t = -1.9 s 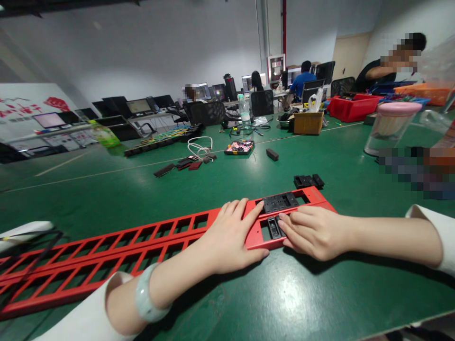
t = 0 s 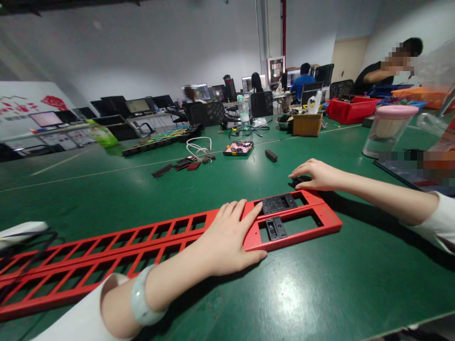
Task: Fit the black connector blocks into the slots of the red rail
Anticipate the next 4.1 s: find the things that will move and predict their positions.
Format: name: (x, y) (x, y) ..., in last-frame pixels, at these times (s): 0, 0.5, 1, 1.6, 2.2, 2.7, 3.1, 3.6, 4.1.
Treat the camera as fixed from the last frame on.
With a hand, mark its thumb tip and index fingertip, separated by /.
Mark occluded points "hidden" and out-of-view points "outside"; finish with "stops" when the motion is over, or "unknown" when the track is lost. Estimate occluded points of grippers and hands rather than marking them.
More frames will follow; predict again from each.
black connector block: (296, 182) (290, 179) (287, 216) (287, 219) (287, 221) stops
right hand: (296, 187)/(290, 180) (291, 188)/(285, 174) (291, 236)/(282, 211) (292, 239)/(285, 212) (293, 242)/(285, 216) (292, 244)/(287, 216) stops

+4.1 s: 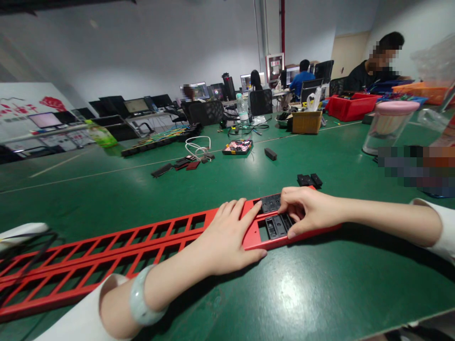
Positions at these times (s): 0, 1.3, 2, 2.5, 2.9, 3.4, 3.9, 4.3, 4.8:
black connector block: (301, 180) (301, 180) (301, 180) (300, 179) (299, 179) (296, 178) (292, 180) (287, 189) (287, 197)
right hand: (291, 245)/(285, 218) (292, 244)/(284, 221) (290, 229)/(290, 229) (292, 194)/(290, 194) (291, 192)/(302, 191) (289, 192)/(296, 193) (292, 191)/(292, 193) (289, 199)/(285, 199) (286, 205)/(277, 197)

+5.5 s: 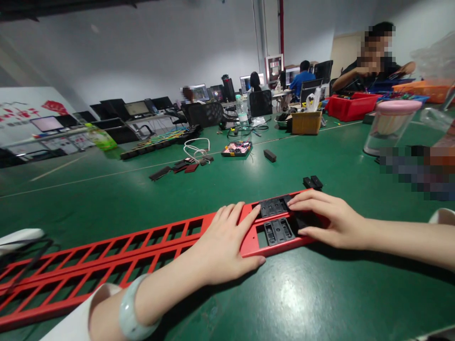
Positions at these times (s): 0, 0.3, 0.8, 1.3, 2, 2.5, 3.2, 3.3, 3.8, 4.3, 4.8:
right hand: (305, 233)/(291, 212) (304, 238)/(288, 226) (308, 243)/(288, 231) (306, 240)/(290, 228) (307, 240)/(296, 230) (306, 241)/(296, 229) (305, 242)/(294, 229) (305, 242)/(294, 229) (306, 243)/(293, 231) (306, 242)/(299, 233) (307, 241)/(299, 235)

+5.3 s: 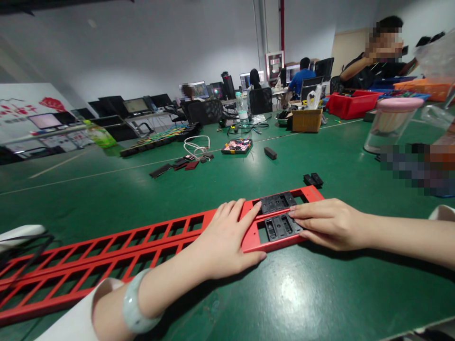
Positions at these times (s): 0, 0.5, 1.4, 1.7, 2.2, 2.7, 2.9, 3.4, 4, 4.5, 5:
black connector block: (309, 180) (309, 180) (309, 180) (306, 179) (304, 177) (304, 178) (304, 178) (310, 173) (308, 220) (311, 219) (311, 216)
right hand: (307, 237)/(298, 231) (306, 238)/(301, 233) (311, 182)/(299, 175) (314, 183)/(299, 181) (310, 187)/(297, 178) (311, 185)/(297, 178) (310, 185)/(296, 177) (312, 184)/(304, 160) (314, 238)/(291, 206) (314, 237)/(293, 211) (317, 233)/(293, 208)

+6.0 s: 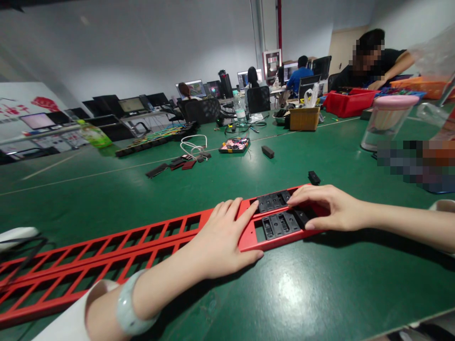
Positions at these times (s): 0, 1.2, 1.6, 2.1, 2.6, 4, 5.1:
black connector block: (314, 177) (314, 177) (314, 177) (314, 177) (314, 177) (315, 177) (307, 207)
right hand: (308, 231)/(288, 207) (306, 232)/(288, 210) (305, 234)/(287, 210) (306, 231)/(289, 213) (306, 232)/(291, 220) (314, 185)/(303, 174) (310, 221)/(296, 195)

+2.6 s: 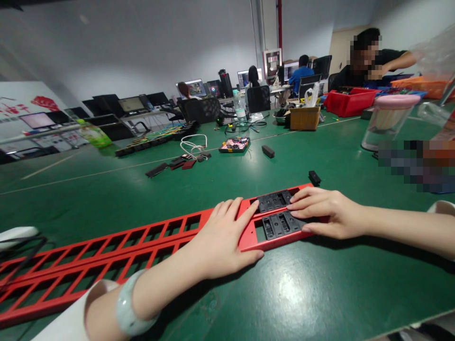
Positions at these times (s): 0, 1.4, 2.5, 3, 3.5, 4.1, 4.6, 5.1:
black connector block: (314, 177) (316, 177) (307, 208) (308, 212) (308, 214) stops
right hand: (306, 232)/(291, 220) (314, 185)/(303, 174) (310, 222)/(297, 195) (310, 227)/(295, 201) (311, 231)/(297, 207) (312, 232)/(297, 211) (313, 232)/(298, 212) (313, 228)/(298, 214)

